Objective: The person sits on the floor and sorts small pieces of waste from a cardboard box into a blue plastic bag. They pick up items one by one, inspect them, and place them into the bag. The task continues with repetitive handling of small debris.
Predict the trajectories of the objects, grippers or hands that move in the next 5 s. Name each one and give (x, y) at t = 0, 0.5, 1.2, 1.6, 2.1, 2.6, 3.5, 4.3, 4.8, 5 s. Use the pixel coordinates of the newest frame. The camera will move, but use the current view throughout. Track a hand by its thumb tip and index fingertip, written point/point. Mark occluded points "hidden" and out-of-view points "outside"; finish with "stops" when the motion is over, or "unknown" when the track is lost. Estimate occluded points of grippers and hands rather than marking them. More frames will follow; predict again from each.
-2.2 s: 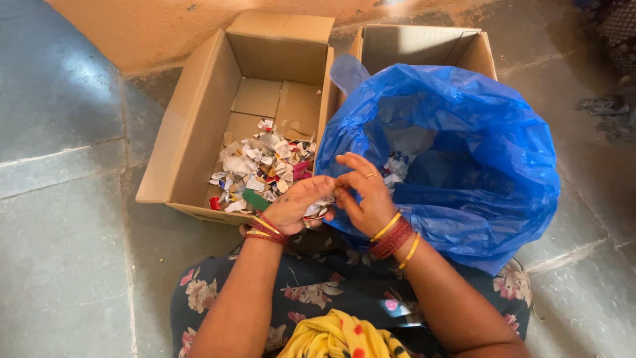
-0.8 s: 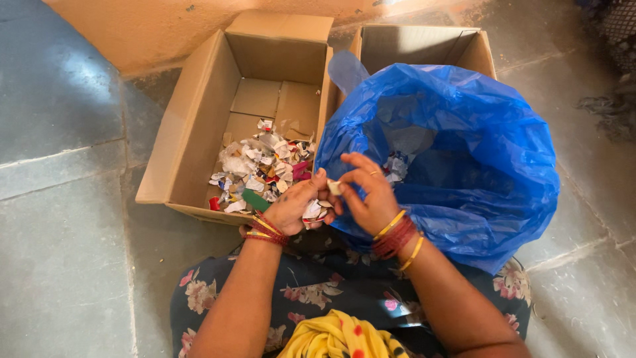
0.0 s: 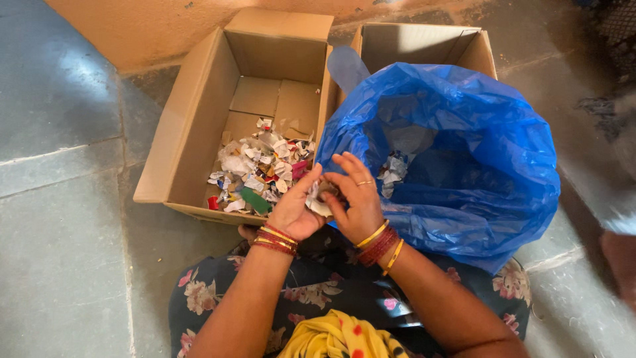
cream paper strip: (319, 207) (313, 203) (327, 185) (330, 186) (337, 179) hidden hidden hidden hidden hidden
left hand: (312, 167)/(325, 175) (304, 163)/(323, 170) (309, 169)/(325, 174) (319, 179)/(322, 178) (318, 178)/(321, 178) (306, 165)/(327, 175) (326, 192)/(338, 176) (325, 193)/(338, 179) stops
right hand: (327, 195)/(325, 178) (319, 209)/(320, 195) (341, 182)/(341, 178) (374, 160)/(376, 154) (352, 177)/(354, 169) (333, 191)/(335, 175) (341, 188)/(340, 172) (378, 162)/(385, 149) (344, 192)/(347, 185) (371, 167)/(377, 156)

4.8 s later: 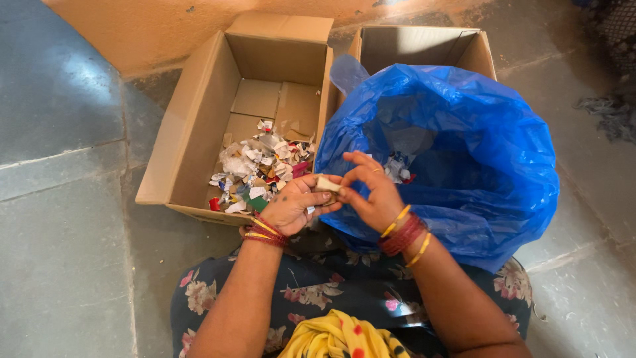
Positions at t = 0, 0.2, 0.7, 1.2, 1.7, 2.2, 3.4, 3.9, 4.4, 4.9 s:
handful of white and brown paper scraps: (323, 193) (323, 191) (333, 195) (334, 201) (330, 196) (319, 189) hidden hidden hidden hidden
flat green scrap: (257, 204) (257, 204) (257, 204) (257, 204) (257, 204) (257, 204) (257, 204) (257, 204) (257, 204) (258, 182)
left hand: (329, 194)/(339, 181) (327, 193)/(339, 182) (336, 203)/(347, 199) (332, 200)/(347, 190) (329, 194)/(342, 186) (316, 181)/(330, 165) (273, 152)/(310, 151) (263, 157)/(264, 151) (248, 205)/(232, 190) (285, 216)/(260, 191)
right hand: (345, 191)/(347, 184) (371, 166)/(377, 155) (345, 183)/(346, 181) (387, 155)/(391, 148) (344, 196)/(341, 186) (334, 193)/(338, 180) (373, 162)/(376, 155) (364, 184)/(363, 175) (366, 192)/(365, 180) (366, 193)/(366, 182)

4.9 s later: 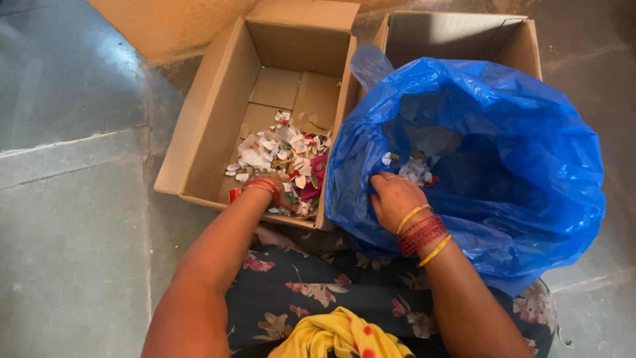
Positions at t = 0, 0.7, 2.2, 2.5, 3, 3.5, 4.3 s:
handful of mixed paper and plastic scraps: hidden (277, 156) (287, 183) (301, 196) (309, 204) (293, 192) (311, 210)
flat green scrap: (265, 178) (266, 146) hidden hidden hidden hidden (302, 186)
crumpled maroon scrap: hidden hidden (301, 157) (325, 168) (328, 187) (351, 166) hidden
left hand: (293, 211)/(270, 183) (269, 156)/(268, 144) (285, 159)/(294, 155) (300, 176)/(310, 167) (307, 183)/(317, 178) (290, 167)/(297, 164) (320, 194)/(328, 192)
right hand: (374, 197)/(375, 185) (374, 198)/(375, 184) (333, 197)/(322, 174) (331, 190)/(328, 165) (336, 193)/(330, 172) (355, 177)/(350, 160) (377, 167)/(372, 159)

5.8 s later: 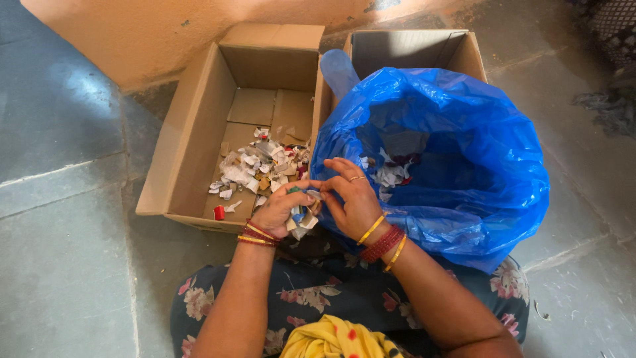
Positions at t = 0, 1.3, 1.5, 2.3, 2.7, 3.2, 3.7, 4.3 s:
thin blue plastic strip: (297, 212) (307, 219) (306, 218) (299, 213) (308, 212) (334, 181) hidden hidden
left hand: (309, 196)/(323, 186) (317, 205)/(330, 180) (318, 203)/(328, 186) (311, 193)/(320, 187) (319, 210)/(330, 191) (317, 208)/(331, 199) (308, 184)/(318, 181) (306, 177)/(319, 184)
right hand: (327, 194)/(323, 187) (326, 193)/(324, 188) (333, 183)/(332, 180) (327, 197)/(320, 190) (332, 192)/(326, 178) (364, 165)/(364, 159) (326, 193)/(327, 182) (373, 157)/(377, 149)

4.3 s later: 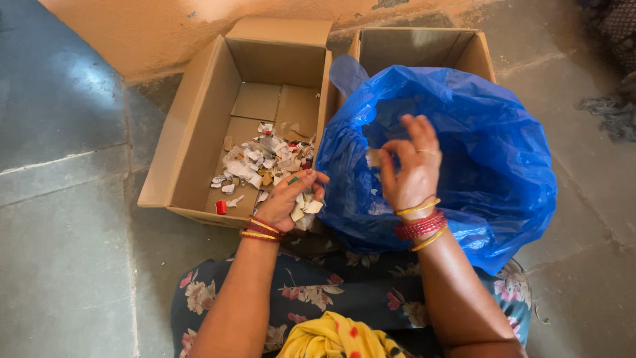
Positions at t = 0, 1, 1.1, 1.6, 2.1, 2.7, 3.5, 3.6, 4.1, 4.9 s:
handful of mixed paper and plastic scraps: (306, 208) (304, 208) (304, 209) (302, 213) (309, 211) (311, 212) (311, 218) (311, 218) (307, 225) (309, 216)
flat green scrap: (293, 180) hidden hidden (296, 184) (301, 184) (306, 184) (338, 174) (358, 158) (388, 170) (388, 170)
left hand: (312, 174)/(324, 182) (308, 172)/(324, 177) (310, 173)/(328, 176) (317, 189)/(328, 182) (306, 165)/(329, 180) (322, 178)/(329, 187) (337, 206)/(341, 202) (337, 205)/(342, 200) (334, 217)/(343, 198) (333, 208)/(338, 193)
right hand: (381, 156)/(385, 148) (346, 185)/(343, 167) (330, 204)/(323, 186) (354, 178)/(353, 172) (316, 205)/(322, 194) (336, 191)/(340, 186) (357, 170)/(358, 164) (376, 156)/(377, 151) (321, 203)/(319, 193) (335, 193)/(336, 181)

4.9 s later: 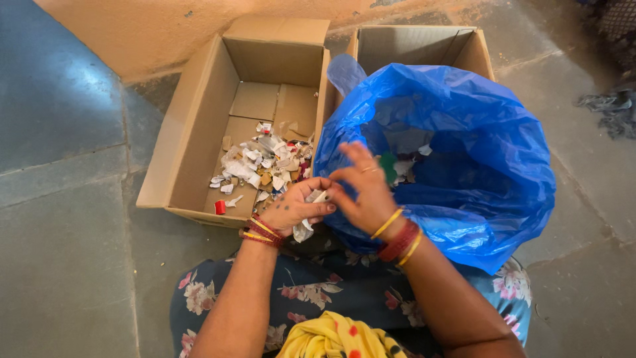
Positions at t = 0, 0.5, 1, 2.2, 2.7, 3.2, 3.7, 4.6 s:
left hand: (332, 208)/(337, 193) (316, 175)/(330, 186) (315, 171)/(329, 182) (294, 162)/(325, 172) (308, 171)/(338, 176) (323, 181)/(335, 179) (306, 170)/(313, 168) (295, 165)/(300, 163)
right hand: (334, 192)/(335, 181) (367, 163)/(373, 149) (333, 189)/(333, 183) (371, 161)/(377, 139) (323, 191)/(322, 182) (334, 188)/(332, 178) (329, 198)/(326, 184) (327, 201)/(327, 187)

